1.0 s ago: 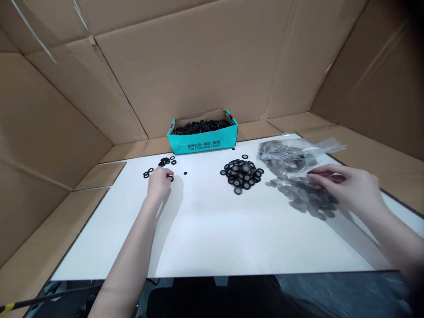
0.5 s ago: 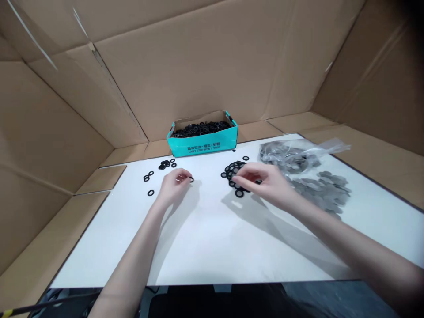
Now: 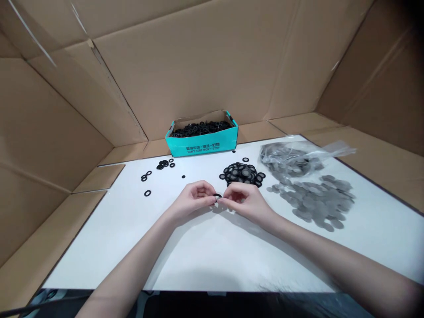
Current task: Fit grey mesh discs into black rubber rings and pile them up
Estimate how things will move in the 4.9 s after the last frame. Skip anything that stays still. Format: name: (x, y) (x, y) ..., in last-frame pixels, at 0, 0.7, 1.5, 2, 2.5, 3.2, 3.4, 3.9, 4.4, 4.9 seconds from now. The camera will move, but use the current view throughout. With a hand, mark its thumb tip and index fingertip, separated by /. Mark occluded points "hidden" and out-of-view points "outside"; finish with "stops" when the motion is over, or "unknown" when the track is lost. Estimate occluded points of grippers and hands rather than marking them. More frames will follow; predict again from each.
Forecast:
left hand: (219, 199)/(213, 195) (221, 200)/(219, 195) (219, 198)/(216, 196) (215, 201)/(217, 200) (212, 202)/(217, 203) (214, 202)/(220, 200) (216, 200)/(220, 198) (214, 203)/(220, 202) (214, 202)/(219, 198) (217, 199)/(218, 196)

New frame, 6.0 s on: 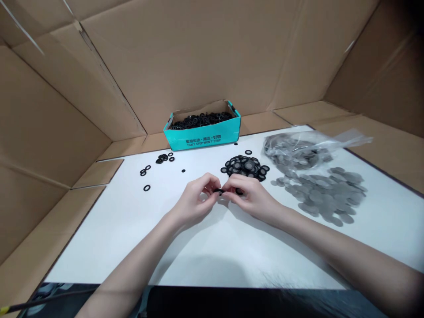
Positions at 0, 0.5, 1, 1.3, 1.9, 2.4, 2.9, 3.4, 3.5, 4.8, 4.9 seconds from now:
left hand: (217, 194)/(219, 191) (220, 192)/(222, 192) (217, 194)/(223, 197) (218, 194)/(221, 193) (216, 194)/(219, 194) (218, 192)/(216, 193) (216, 195)/(218, 193) (216, 195)/(218, 194) (216, 194)/(216, 194) (221, 197)/(227, 188) (222, 198)/(228, 189)

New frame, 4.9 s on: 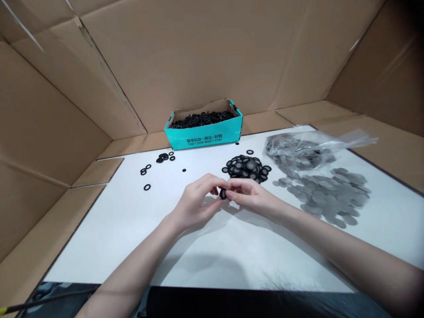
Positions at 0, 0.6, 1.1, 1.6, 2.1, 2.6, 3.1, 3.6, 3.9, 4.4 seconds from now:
black rubber ring: (223, 193) (225, 196) (226, 193) (226, 195) (224, 195) (225, 193) (230, 180) (246, 162) stops
grey mesh disc: (223, 193) (225, 196) (226, 193) (226, 195) (224, 195) (225, 193) (230, 180) (246, 162) stops
left hand: (223, 198)/(230, 190) (225, 201)/(233, 190) (224, 199)/(232, 186) (223, 200)/(234, 189) (226, 200)/(230, 194) (220, 195)/(230, 189) (215, 187)/(219, 175) (188, 168)/(191, 159) (181, 169)/(185, 161) (178, 175)/(182, 167)
right hand: (222, 193)/(224, 198) (220, 195)/(221, 198) (221, 197)/(221, 195) (222, 198)/(221, 197) (221, 198)/(225, 198) (220, 194)/(226, 197) (229, 181)/(230, 181) (247, 161)/(246, 163) (251, 157)/(249, 161) (254, 157)/(251, 162)

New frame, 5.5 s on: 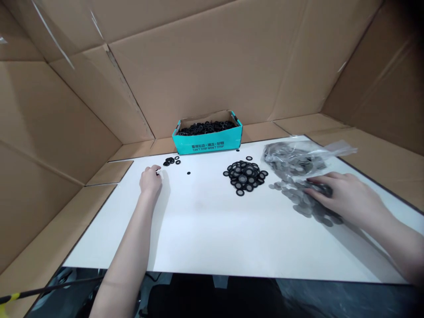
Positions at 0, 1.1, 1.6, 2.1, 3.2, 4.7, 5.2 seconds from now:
black rubber ring: hidden (184, 168) (210, 181) (218, 187) (224, 188) stops
grey mesh disc: hidden (276, 163) (222, 177) (220, 187) (224, 188) (225, 191) (225, 191)
left hand: (156, 176)/(160, 169) (187, 171)/(189, 167) (215, 184)/(215, 180) (222, 188)/(222, 182) (225, 192)/(224, 186) (219, 192)/(224, 194) (218, 192)/(224, 195)
right hand: (305, 187)/(307, 185) (283, 168)/(279, 164) (227, 179)/(218, 178) (224, 189)/(216, 187) (228, 191)/(227, 194) (229, 191)/(231, 196) (230, 191)/(231, 195)

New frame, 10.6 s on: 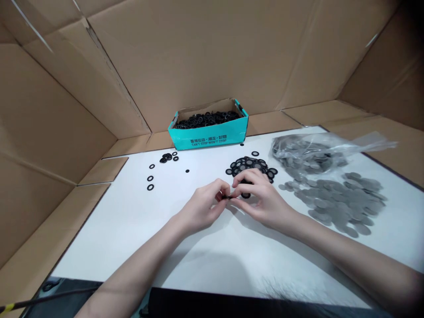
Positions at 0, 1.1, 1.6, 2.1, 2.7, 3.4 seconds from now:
left hand: (224, 200)/(227, 198) (224, 200)/(230, 198) (224, 200)/(230, 201) (224, 201)/(230, 198) (233, 201)/(234, 187) (237, 204)/(237, 191)

